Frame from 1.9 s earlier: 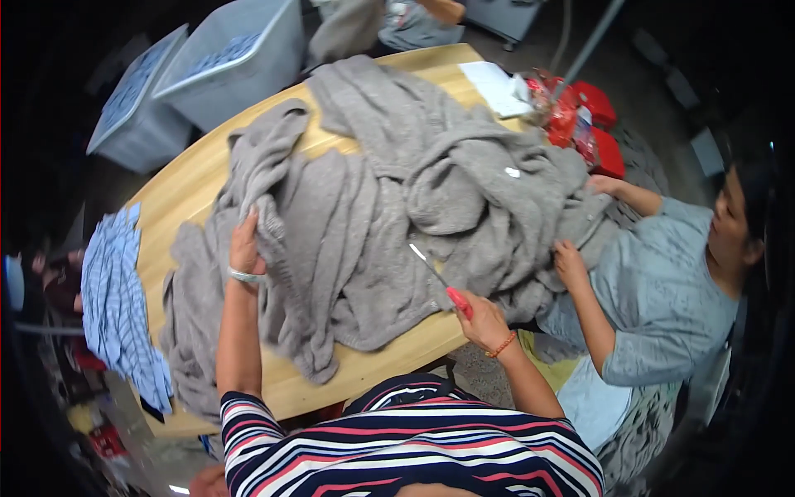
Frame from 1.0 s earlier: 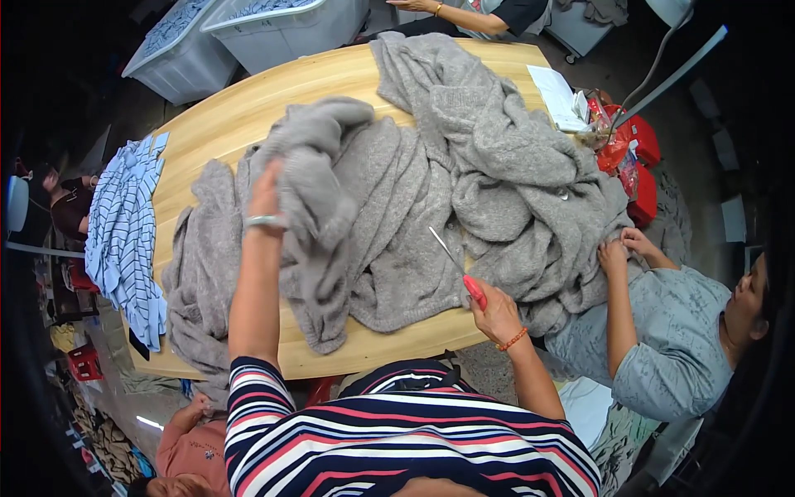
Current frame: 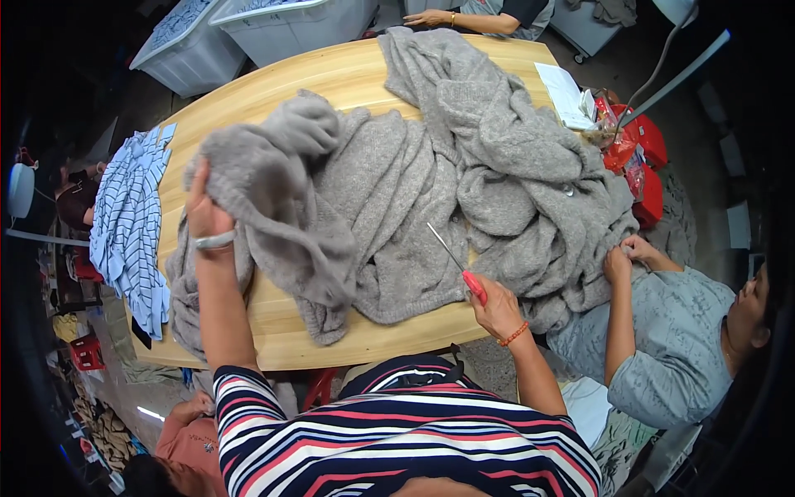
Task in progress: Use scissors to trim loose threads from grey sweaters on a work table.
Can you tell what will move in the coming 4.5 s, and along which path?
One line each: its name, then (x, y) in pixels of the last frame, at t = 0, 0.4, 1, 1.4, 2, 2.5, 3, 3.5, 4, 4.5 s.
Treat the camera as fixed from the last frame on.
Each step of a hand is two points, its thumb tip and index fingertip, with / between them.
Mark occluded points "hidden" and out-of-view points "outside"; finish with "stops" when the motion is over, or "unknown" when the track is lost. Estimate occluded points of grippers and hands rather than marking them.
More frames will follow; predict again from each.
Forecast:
red-handled tool with long metal tip: (468, 277) (414, 306) (404, 299) (418, 300) (435, 300) (453, 298) (477, 291) (485, 289) stops
grey knit sweater: (276, 199) (311, 205) (312, 209) (312, 201) (316, 195) (318, 197) (327, 198) (330, 202) (332, 202) (333, 193)
left hand: (223, 166)/(240, 152) (342, 237)/(355, 228) (341, 244)/(355, 234) (343, 235)/(345, 223) (327, 233)/(329, 206) (338, 223)/(336, 194) (362, 216)/(357, 187) (369, 220)/(360, 190) stops
right hand: (474, 295)/(472, 276) (434, 316)/(429, 304) (424, 314)/(422, 301) (437, 312)/(428, 297) (450, 316)/(444, 301) (465, 316)/(461, 299) (487, 308)/(485, 294) stops

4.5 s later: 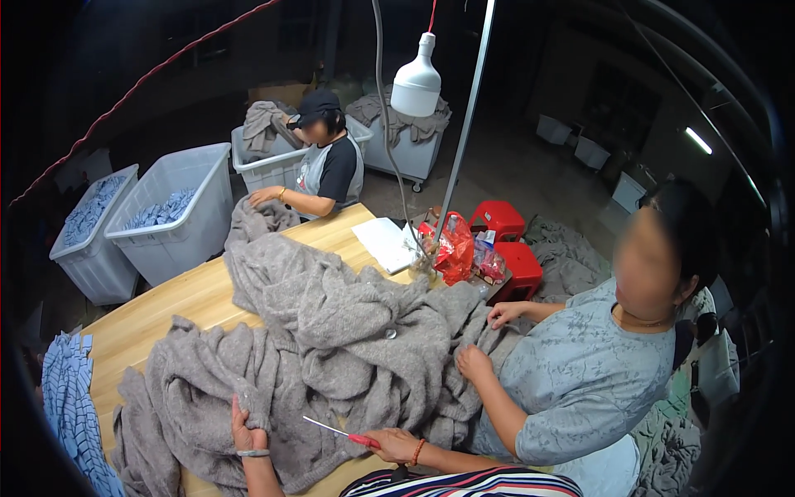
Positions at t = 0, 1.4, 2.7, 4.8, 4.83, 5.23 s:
red-handled tool with long metal tip: (354, 437) (316, 440) (328, 440) (293, 423) (293, 424) (289, 430)
left hand: (245, 415)/(235, 392) (265, 428)/(258, 401) (278, 397)/(255, 392) (253, 414)/(252, 407) stops
right hand: (369, 448)/(364, 440) (332, 452)/(327, 441) (340, 450)/(335, 438) (313, 436)/(309, 427) (313, 436)/(308, 427) (309, 440)/(301, 429)

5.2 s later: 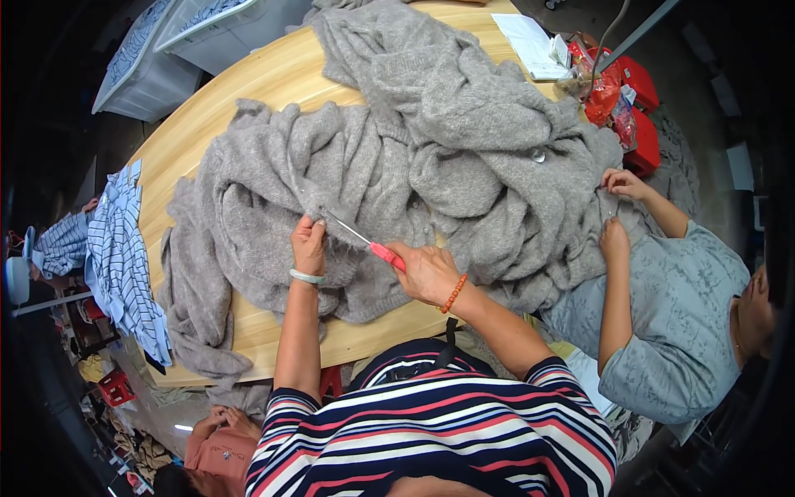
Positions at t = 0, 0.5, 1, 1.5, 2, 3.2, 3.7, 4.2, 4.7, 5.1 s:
red-handled tool with long metal tip: (376, 248) (374, 243) (340, 250) (351, 255) (363, 268) (333, 261) (360, 248) (365, 249) (382, 248) (334, 251)
left hand: (322, 221)/(324, 210) (323, 234)/(327, 223) (313, 240)/(315, 225) (313, 219)/(314, 213) (311, 227)/(310, 223) (314, 202)/(306, 211) (307, 209)/(309, 210) (310, 212)/(315, 212) (261, 264)/(249, 260) (280, 240)/(283, 228)
right hand: (400, 267)/(393, 250) (391, 267)/(382, 236) (353, 270)/(345, 239) (362, 273)/(353, 248) (385, 284)/(373, 264) (348, 275)/(337, 245) (375, 268)/(369, 244) (383, 267)/(375, 245) (388, 267)/(382, 245) (334, 266)/(340, 246)

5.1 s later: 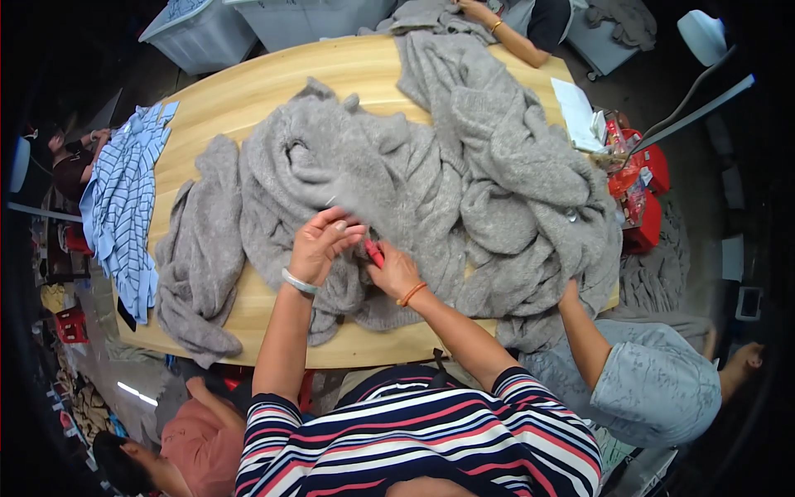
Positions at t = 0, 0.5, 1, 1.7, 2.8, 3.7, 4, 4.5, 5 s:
red-handled tool with long metal tip: (373, 251) (475, 191) (439, 248) (461, 286) (445, 251) (430, 236) (410, 219) (421, 225) (440, 240)
grey knit sweater: (320, 186) (335, 185) (287, 204) (329, 193) (326, 183) (320, 186) stops
left hand: (335, 223)/(340, 213) (357, 251)/(343, 216) (197, 231)/(195, 220) (312, 182)/(297, 149) (394, 223)/(404, 198) (390, 207)/(393, 180) (368, 195)/(362, 165) (371, 195)/(368, 166) (381, 208)/(392, 186)
right hand: (370, 265)/(379, 247) (454, 216)/(459, 213) (429, 273)/(426, 251) (452, 302)/(455, 291) (446, 267)/(458, 267) (435, 252)/(443, 248) (416, 238)/(425, 234) (428, 245)/(438, 243) (442, 260)/(455, 258)

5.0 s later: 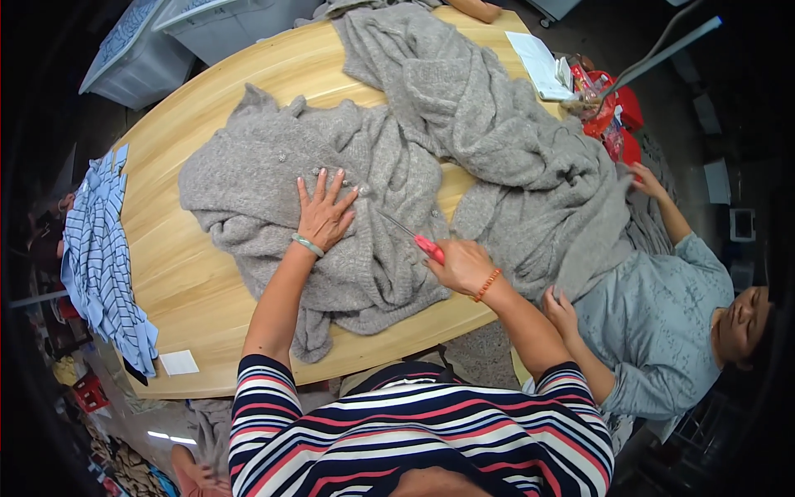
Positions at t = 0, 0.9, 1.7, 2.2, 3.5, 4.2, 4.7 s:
red-handled tool with long metal tip: (420, 241) (460, 277) (444, 272) (445, 263) (381, 290) (366, 284) (434, 256)
grey knit sweater: (286, 205) (295, 210) (212, 283) (180, 340) stops
grey knit sweater: (363, 143) (363, 143) (363, 143) (295, 219) (304, 222) (301, 217) (294, 214)
left hand: (352, 214)/(358, 189) (391, 255)/(397, 225) (235, 360)/(218, 349) (365, 286)/(357, 270) (304, 255)/(301, 254) (298, 246)/(297, 242) (373, 298)/(360, 286)
right hand: (426, 263)/(439, 256) (461, 296)/(468, 290) (448, 288)/(456, 283) (445, 279)/(451, 272) (396, 302)/(403, 292) (382, 297)/(389, 286) (437, 277)/(441, 266)

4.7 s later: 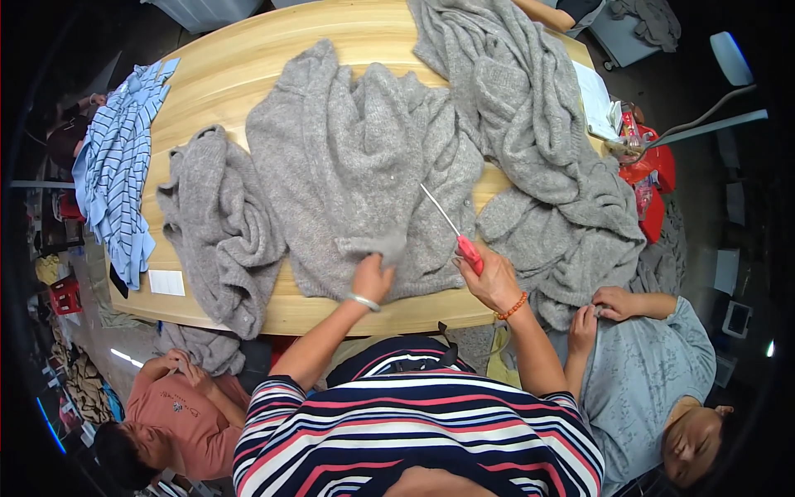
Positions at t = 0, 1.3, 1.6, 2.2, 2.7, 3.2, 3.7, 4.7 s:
red-handled tool with long metal tip: (463, 242) (450, 244) (432, 241) (412, 235) (421, 251) (378, 241) (351, 241) (338, 261)
grey knit sweater: (338, 168) (254, 138) (260, 140) (251, 152) (275, 157) stops
left hand: (388, 268)/(380, 253) (176, 185)/(168, 181) (248, 181)/(208, 162) (270, 244)/(280, 231) (324, 227)/(318, 199) (338, 225)/(334, 203) (343, 226)/(339, 204) (302, 249)/(292, 227)
right hand: (460, 263)/(466, 254) (450, 259)/(456, 252) (433, 256)/(439, 248) (416, 251)/(421, 240) (426, 266)/(433, 257) (390, 255)/(402, 252) (366, 257)/(379, 252) (355, 273)/(364, 265)

